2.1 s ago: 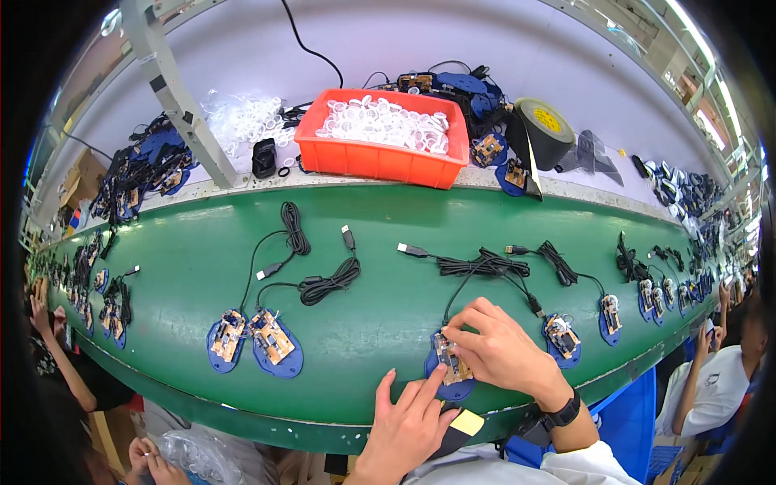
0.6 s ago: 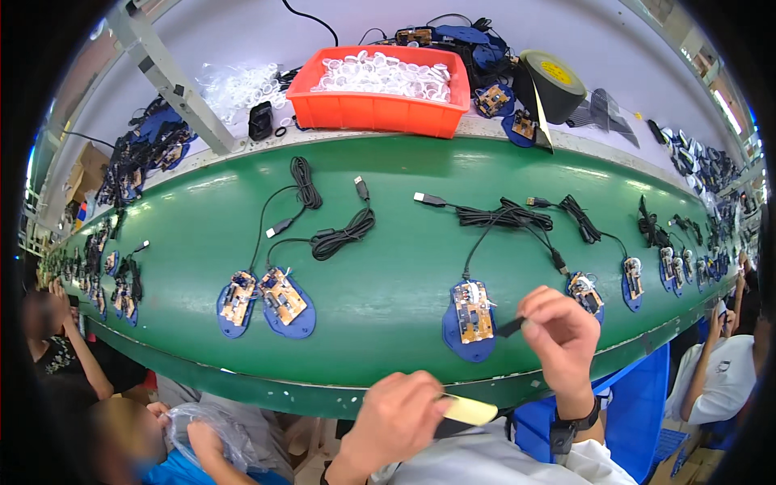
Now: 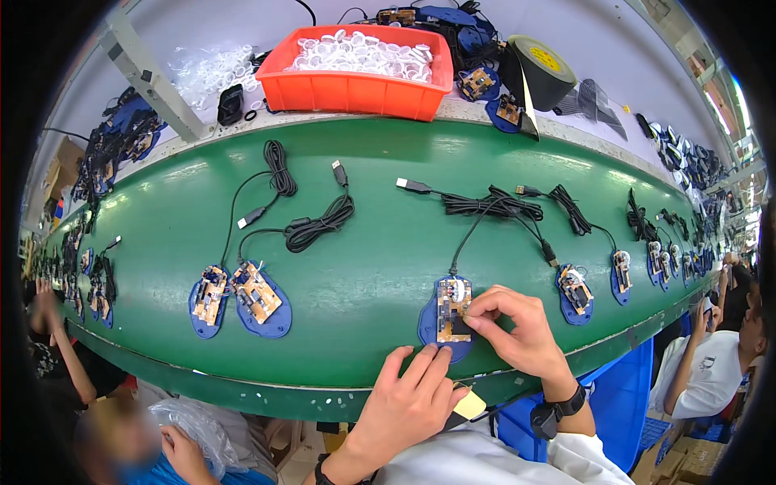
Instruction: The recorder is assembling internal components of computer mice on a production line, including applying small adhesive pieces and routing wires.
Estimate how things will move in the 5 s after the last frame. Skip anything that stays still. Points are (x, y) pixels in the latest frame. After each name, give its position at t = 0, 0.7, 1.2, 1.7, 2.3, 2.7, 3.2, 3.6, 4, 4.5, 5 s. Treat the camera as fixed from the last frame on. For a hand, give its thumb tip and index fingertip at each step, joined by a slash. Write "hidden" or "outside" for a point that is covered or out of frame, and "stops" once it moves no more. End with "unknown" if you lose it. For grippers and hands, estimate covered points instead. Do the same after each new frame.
black adhesive sheet with yellow backing: (461, 409) (464, 402) (461, 403) (461, 407) (337, 379) (357, 388) (396, 393) (390, 403) stops
blue wired mouse base with circuit board: (449, 316) (449, 316) (449, 316) (449, 316) (471, 307) (485, 309) stops
blue wired mouse base with circuit board: (261, 299) (261, 299) (261, 299) (261, 299) (259, 291) (307, 307) (350, 317) (363, 324) stops
small black adhesive piece: (461, 325) (458, 321) (448, 317) (453, 323) (483, 313) (507, 305) stops
white scroll wheel: hidden hidden hidden hidden hidden hidden hidden (335, 282) (347, 299) stops
left hand: (459, 389)/(435, 384) (461, 384)/(434, 380) (457, 382)/(434, 372) (458, 385)/(433, 379) (325, 343)/(309, 349) (333, 351)/(327, 340) (380, 370)/(371, 363) (381, 376)/(371, 350) (376, 374)/(366, 350) (376, 368)/(361, 360) (377, 371)/(362, 368)
right hand: (470, 321)/(473, 316) (467, 325)/(468, 320) (463, 323)/(473, 287) (469, 323)/(489, 267) (469, 335)/(473, 302) (420, 101)/(419, 92) (410, 74)/(406, 69) (377, 292)/(360, 274) (374, 311)/(360, 288) (379, 310)/(362, 290) (377, 307)/(367, 268)

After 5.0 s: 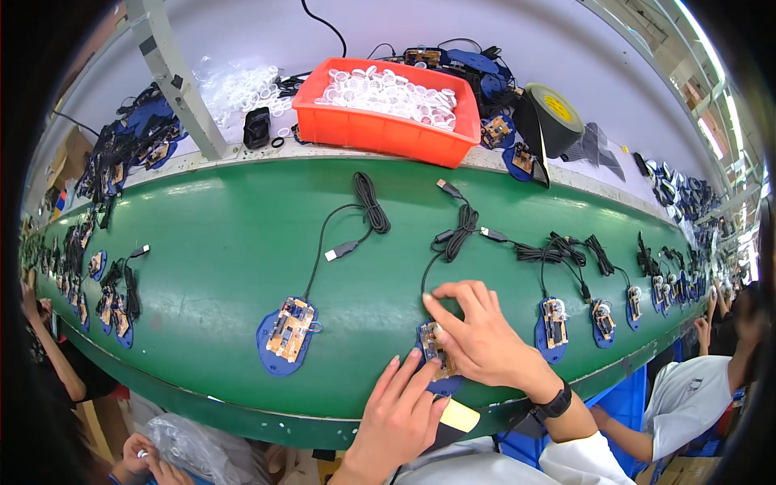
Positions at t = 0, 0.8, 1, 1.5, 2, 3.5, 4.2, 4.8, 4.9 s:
black adhesive sheet with yellow backing: (451, 424) (440, 441) (433, 429) (467, 439) (481, 424) (488, 413) (400, 400) (433, 415) (431, 414)
blue wired mouse base with circuit board: (286, 335) (286, 335) (286, 335) (286, 335) (286, 335) (286, 335) (348, 343) (387, 350) (388, 346)
small black adhesive piece: hidden hidden (449, 412) (483, 366) (466, 364) (474, 354) (507, 337) stops
white scroll wheel: (449, 335) (472, 340) stops
left hand: (442, 398)/(425, 397) (431, 426)/(413, 429) (442, 431)/(426, 419) (458, 443)/(443, 431) (476, 421)/(456, 408) (481, 411)/(462, 401) (383, 389)/(364, 379) (423, 411)/(408, 399) (419, 412)/(405, 394)
right hand: (441, 340)/(434, 305) (450, 427)/(449, 416) (455, 406)/(456, 398) (496, 358)/(498, 349) (475, 359)/(473, 352) (487, 361)/(501, 301) (487, 242)/(479, 223) (419, 93)/(417, 83) (419, 145)/(410, 119)

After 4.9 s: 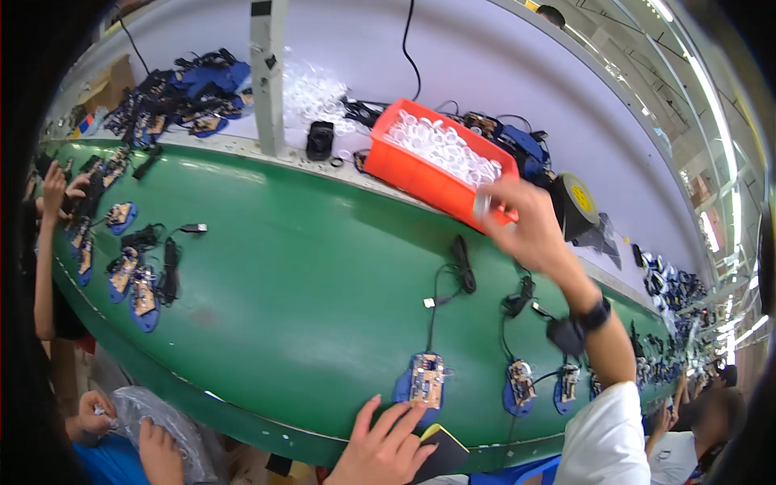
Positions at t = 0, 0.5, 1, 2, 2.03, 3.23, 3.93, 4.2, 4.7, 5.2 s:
black adhesive sheet with yellow backing: (439, 452) (439, 457) (437, 459) (424, 456) (426, 457) (377, 452) (371, 450) (374, 446) (450, 455) (454, 450)
blue wired mouse base with circuit board: (519, 387) (519, 387) (519, 387) (555, 371) (565, 370) stops
blue wired mouse base with circuit board: (422, 387) (445, 386) stops
small black adhesive piece: hidden hidden hidden hidden hidden hidden (421, 443) (462, 477) (452, 390) (452, 389)
white scroll wheel: (483, 206) (452, 376) (462, 376) (487, 374) stops
left hand: (427, 450)/(418, 432) (427, 448)/(408, 444) (428, 447)/(415, 436) (410, 454)/(397, 450) (414, 454)/(401, 450) (365, 442)/(352, 436) (363, 438)/(352, 431) (365, 436)/(354, 427) (444, 450)/(437, 431) (451, 442)/(430, 435)
right hand: (482, 218)/(480, 192) (443, 380)/(442, 361) (443, 384)/(443, 365) (521, 385)/(534, 354) (502, 397)/(513, 362) (416, 445)/(423, 428) (414, 448)/(422, 437) (470, 475)/(478, 471) (459, 387)/(458, 378) (461, 388)/(459, 380)

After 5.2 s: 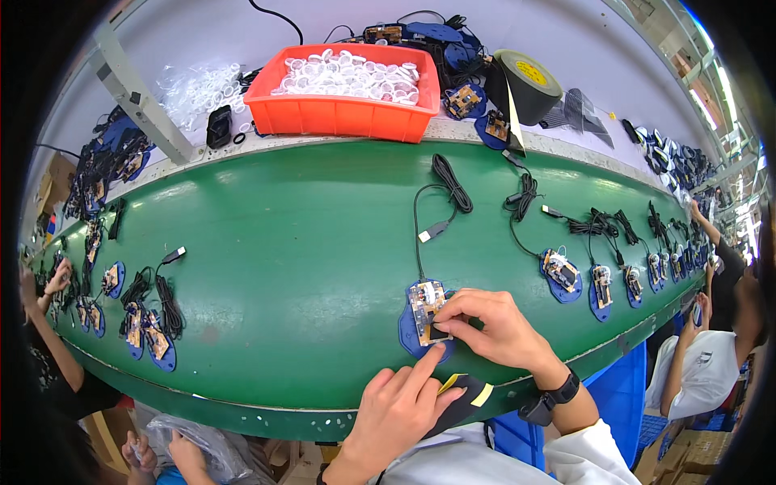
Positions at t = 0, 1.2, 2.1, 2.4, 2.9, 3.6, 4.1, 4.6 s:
black adhesive sheet with yellow backing: (458, 401) (465, 393) (377, 433) (360, 420) (361, 410) (350, 402) (353, 392) (353, 405)
blue wired mouse base with circuit board: (426, 318) (426, 318) (484, 331) (553, 316) stops
blue wired mouse base with circuit board: (464, 101) (464, 101) (464, 101) (464, 101) (459, 113) hidden hidden outside
small black adhesive piece: (438, 330) (446, 319) (529, 321) (563, 320) stops
left hand: (453, 392)/(425, 389) (461, 379)/(430, 382) (354, 427)/(343, 423) (328, 408)/(325, 417) (329, 426)/(322, 425) (341, 406)/(333, 415) (341, 395)/(333, 399) (334, 394)/(326, 403)
right hand: (446, 326)/(441, 317) (457, 316)/(465, 259) (486, 340)/(483, 315) (502, 231)/(499, 210) (439, 108)/(464, 94) (475, 107)/(485, 92) (470, 91)/(480, 83) unknown

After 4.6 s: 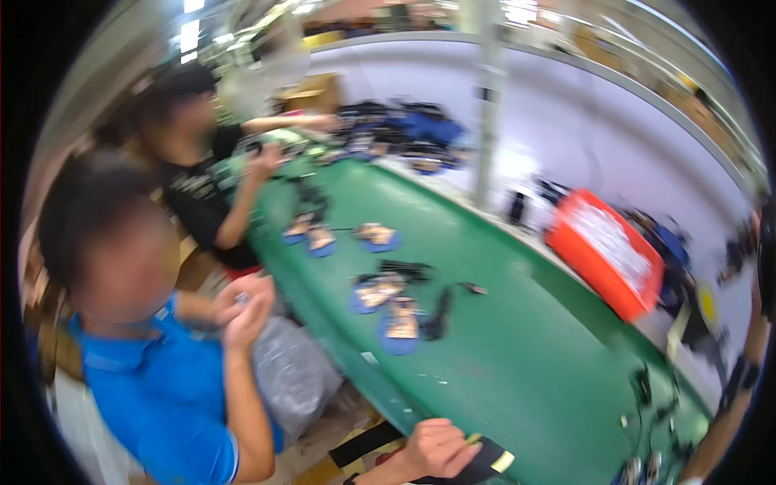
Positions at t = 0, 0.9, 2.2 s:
black adhesive sheet with yellow backing: (475, 462) (463, 480) (474, 479)
blue wired mouse base with circuit board: (746, 246) (623, 348) (529, 431)
blue wired mouse base with circuit board: hidden (580, 396) (561, 413)
left hand: (470, 447)/(457, 449) (487, 273)/(479, 277) (471, 467)/(470, 454)

